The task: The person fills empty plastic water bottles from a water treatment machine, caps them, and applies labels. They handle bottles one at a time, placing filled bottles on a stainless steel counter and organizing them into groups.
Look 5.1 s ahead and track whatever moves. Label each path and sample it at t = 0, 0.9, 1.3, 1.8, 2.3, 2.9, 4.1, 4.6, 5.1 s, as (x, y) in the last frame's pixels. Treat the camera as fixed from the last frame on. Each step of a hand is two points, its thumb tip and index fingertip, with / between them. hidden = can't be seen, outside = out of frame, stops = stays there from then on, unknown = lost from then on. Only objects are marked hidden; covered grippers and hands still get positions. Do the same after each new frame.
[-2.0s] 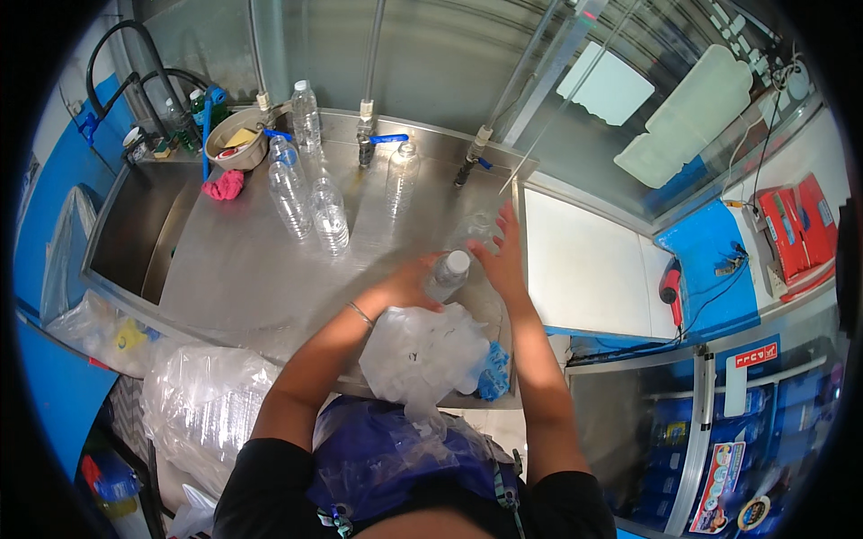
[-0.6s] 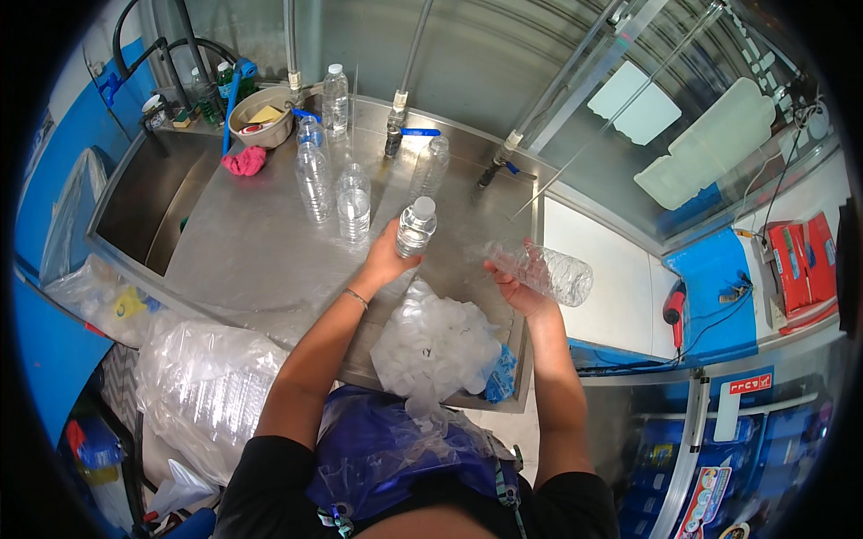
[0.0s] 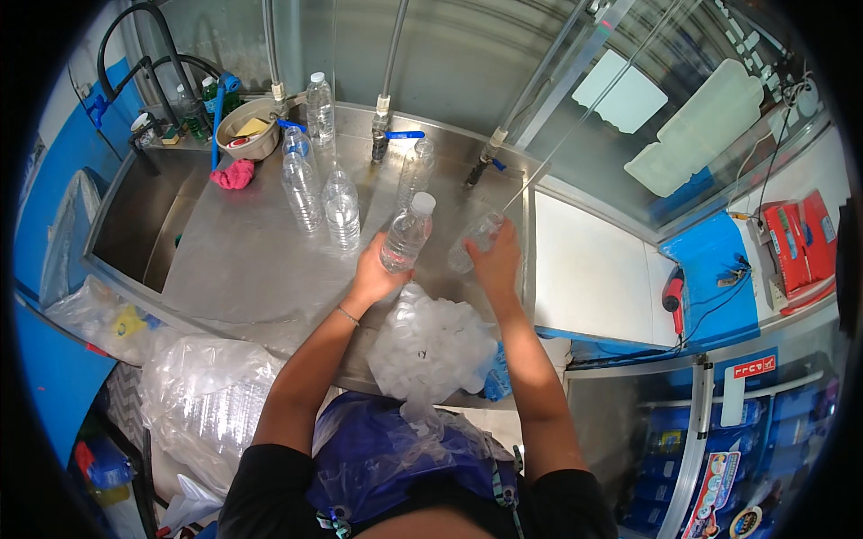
clear plastic bottle: (406, 237) (419, 322) (404, 340) (407, 330) (429, 307) (431, 318) (412, 344) (398, 357) (385, 348)
white bottle cap: (423, 203) (467, 268) (465, 282) (465, 283) (481, 275) (468, 263) hidden hidden (453, 275)
left hand: (412, 271)/(398, 241) (403, 370)/(419, 335) (393, 385)/(421, 356) (399, 372)/(398, 325) (419, 346)/(407, 292) (431, 374)/(437, 326) (414, 383)/(432, 337) (377, 383)/(441, 351) (356, 371)/(421, 349)
right hand: (465, 243)/(497, 216) (471, 264)/(473, 276) (464, 281)/(464, 281) (462, 271)/(463, 281) (494, 259)/(475, 269) (463, 249)/(467, 266) (471, 278)/(460, 270) (455, 270)/(449, 280) (448, 294)/(425, 272)

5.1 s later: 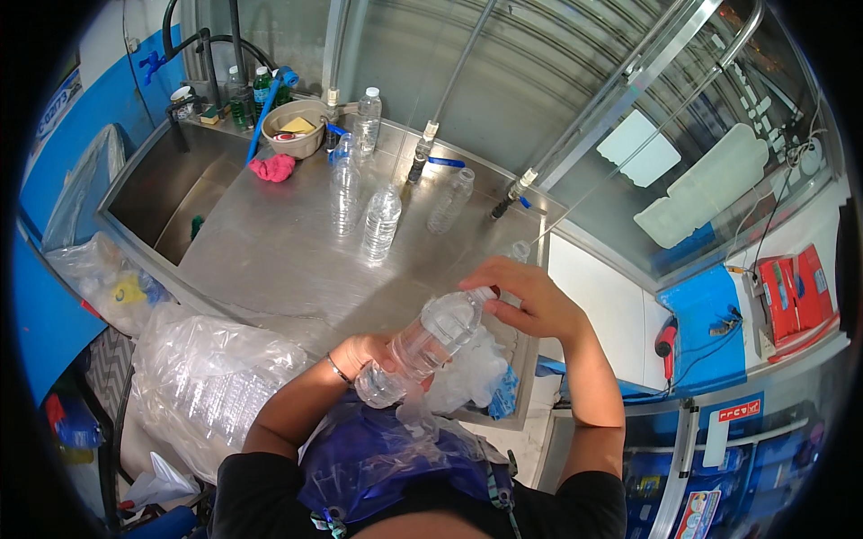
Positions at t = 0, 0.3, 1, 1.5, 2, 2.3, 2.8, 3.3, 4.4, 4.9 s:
clear plastic bottle: (423, 346) (404, 293) (393, 291) stops
clear plastic bottle: (382, 224) (382, 224) (382, 224) (382, 224) (348, 235) (345, 235) (352, 229) (380, 215) (369, 230) (369, 230)
white bottle cap: (491, 290) (641, 227) (481, 336) (489, 298) (373, 226) (383, 228) (391, 246) (403, 273) stops
plastic bag of white caps: (465, 371) (465, 371) (465, 371) (465, 371) (465, 371) (465, 371) (465, 371) (465, 371) (441, 353) (440, 361)
left hand: (386, 368)/(445, 357) (408, 339)/(408, 296) (405, 313)/(384, 276) (370, 257)/(349, 224) (364, 256)/(339, 234) (361, 256)/(337, 237) (366, 253)/(344, 230) (385, 240)/(365, 215) (377, 328)/(374, 325) (419, 392)/(430, 366)
right hand: (487, 304)/(468, 283) (585, 214)/(616, 191) (472, 343)/(477, 333) (481, 309)/(487, 304) (376, 230)/(367, 218) (386, 224)/(373, 221) (408, 285)/(396, 259) (441, 284)/(436, 253) (464, 288)/(462, 269) (482, 334)/(476, 319)

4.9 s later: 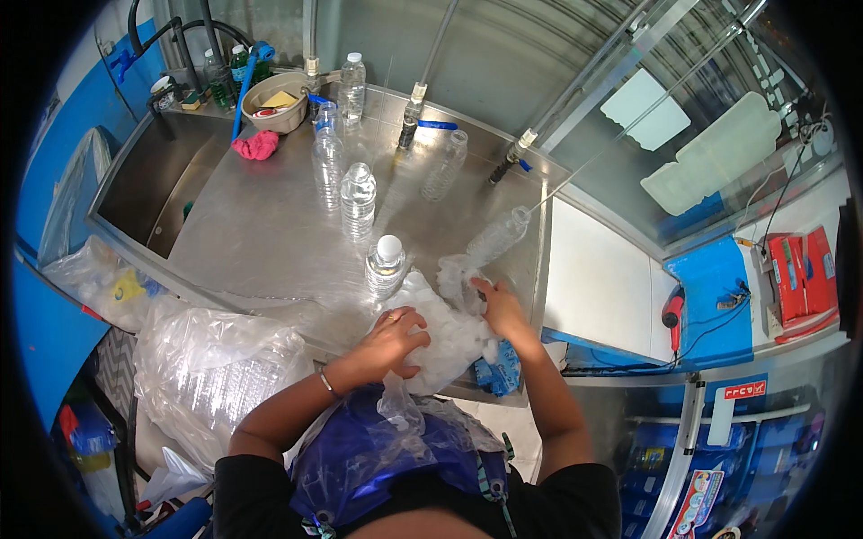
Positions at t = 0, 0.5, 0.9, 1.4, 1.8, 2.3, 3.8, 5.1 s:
clear plastic bottle: (357, 202) (358, 198) (374, 185) (324, 237) (331, 235) (357, 213) hidden (298, 239)
clear plastic bottle: (329, 172) (329, 172) (329, 172) (329, 172) (329, 172) (329, 172) (361, 195) (362, 190)
white bottle cap: (390, 248) (390, 248) (390, 248) (390, 248) (390, 248) (390, 248) (390, 248) (382, 217)
white bottle cap: hidden hidden (392, 180) (364, 208) (368, 196) (372, 181) hidden (289, 214)
plastic bag of white caps: (438, 337) (413, 340) stops
left hand: (417, 371)/(428, 344) (360, 223)/(338, 192) (377, 220)/(353, 188) (339, 255)/(317, 228) (346, 256)/(319, 231) (367, 239)/(345, 211) (319, 220)/(315, 181) (392, 286)/(374, 258)
right hand: (483, 305)/(476, 289) (494, 290)/(486, 279) (399, 181)/(398, 180) (367, 200)/(363, 199) (373, 188)/(363, 189) (380, 199)/(374, 179) (369, 176)/(375, 144) (388, 198)/(396, 168)

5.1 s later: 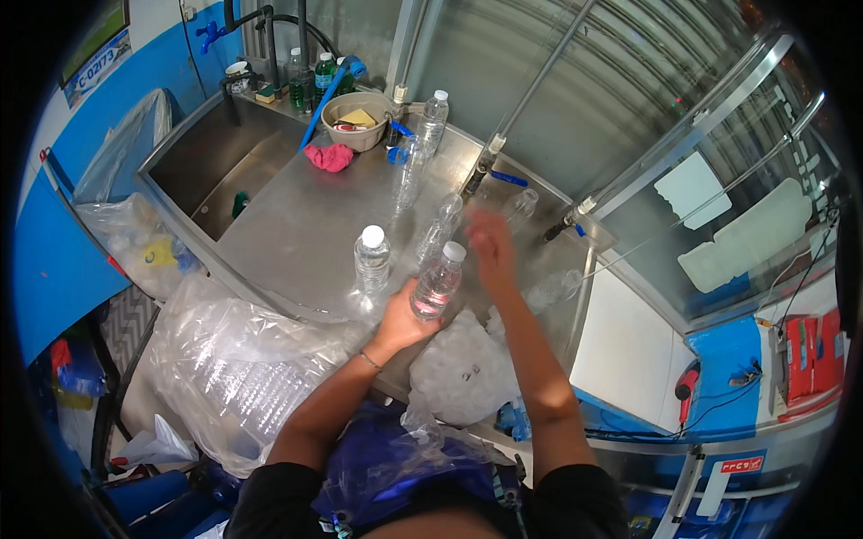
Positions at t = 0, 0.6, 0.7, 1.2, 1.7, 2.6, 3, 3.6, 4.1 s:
clear plastic bottle: (436, 286) (463, 331) (468, 321) (456, 349) (475, 303) (520, 239) stops
clear plastic bottle: (372, 261) (372, 261) (372, 261) (372, 261) (372, 261) (436, 281) (452, 304) (455, 348) (481, 295)
white bottle cap: (454, 252) (518, 274) hidden hidden hidden (534, 221) stops
white bottle cap: (372, 236) (372, 236) (372, 236) (372, 236) (372, 236) (453, 244) (483, 256) (503, 265) (517, 271)
left hand: (443, 317)/(430, 287) (455, 367)/(470, 337) (458, 367)/(464, 323) (440, 387)/(463, 357) (460, 342)/(457, 291) (433, 315)/(423, 282) (448, 354)/(454, 322) (440, 376)/(463, 360) (460, 332)/(453, 286)
right hand: (461, 236)/(472, 208) (510, 271)/(502, 261) (503, 274)/(503, 269) (516, 294)/(513, 298) (508, 261)/(513, 266) (450, 246)/(447, 224) (488, 251)/(478, 246) (510, 283)/(505, 287) (522, 253)/(510, 268)

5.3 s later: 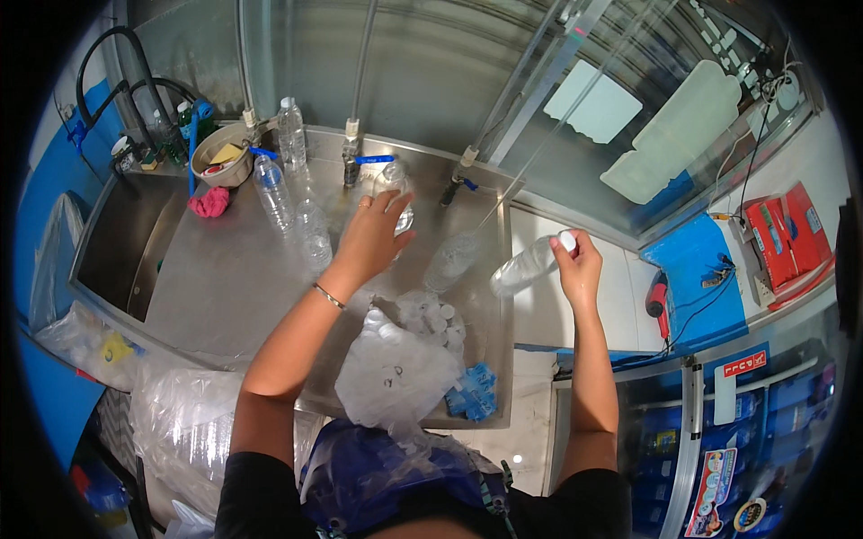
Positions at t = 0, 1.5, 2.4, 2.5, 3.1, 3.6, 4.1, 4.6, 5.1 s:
clear plastic bottle: (398, 210) (528, 208) stops
clear plastic bottle: (529, 265) (528, 192) stops
clear plastic bottle: (452, 261) (446, 265) (445, 261) (442, 267) (405, 303) (405, 303) (405, 303) (408, 303) (377, 259)
clear plastic bottle: (391, 181) (391, 181) (391, 181) (391, 181) (391, 181) (391, 203) (446, 261) (450, 262) (436, 294)
white bottle cap: (568, 241) (547, 173) stops
white bottle cap: hidden hidden hidden hidden (434, 269) (444, 277) (433, 282) (420, 288) (385, 236)
left hand: (408, 233)/(406, 199) (449, 302)/(434, 243) (439, 290)/(429, 244) (435, 296)/(426, 247) (380, 299)/(390, 263) (404, 223)/(388, 186) (438, 271)/(445, 243) (406, 330)/(414, 281) (388, 284)/(376, 250)
right hand: (550, 243)/(559, 239) (510, 226)/(537, 211) (458, 326)/(459, 309) (461, 325)/(460, 308) (434, 273)/(429, 262) (449, 278)/(437, 269) (409, 304)/(403, 278) (445, 260)/(470, 225) (465, 250)/(455, 246)

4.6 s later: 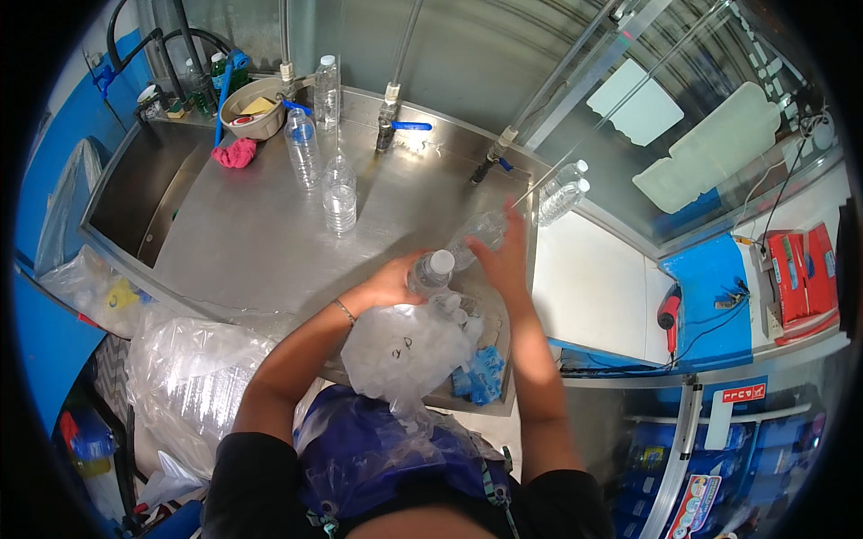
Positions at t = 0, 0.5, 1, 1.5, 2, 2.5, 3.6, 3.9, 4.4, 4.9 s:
clear plastic bottle: (429, 275) (402, 226) (402, 229) (416, 230) (433, 303) (436, 335) (449, 303) (415, 217) stops
clear plastic bottle: (479, 237) (459, 269) (490, 285) (475, 243) stops
white bottle cap: (442, 261) (411, 204) (409, 209) (443, 196) (472, 254) hidden (496, 280) (427, 189) (427, 197) (427, 197)
blue label sleeve: hidden hidden hidden hidden hidden hidden hidden (487, 359) (487, 361) (426, 282)
left hand: (422, 302)/(436, 254) (409, 254)/(402, 217) (411, 259)/(396, 218) (415, 271)/(405, 232) (429, 357)/(439, 315) (422, 382)/(442, 341) (427, 344)/(420, 286) (426, 252)/(409, 210) (422, 303)/(414, 281) (435, 280)/(419, 274)
right hand: (473, 236)/(502, 204) (493, 229)/(482, 224) (512, 242)/(489, 245) (470, 240)/(512, 211) (484, 250)/(461, 238) (479, 263)/(471, 276) (508, 271)/(494, 283) (489, 353)/(492, 340) (492, 347)/(496, 336) (439, 275)/(443, 278)

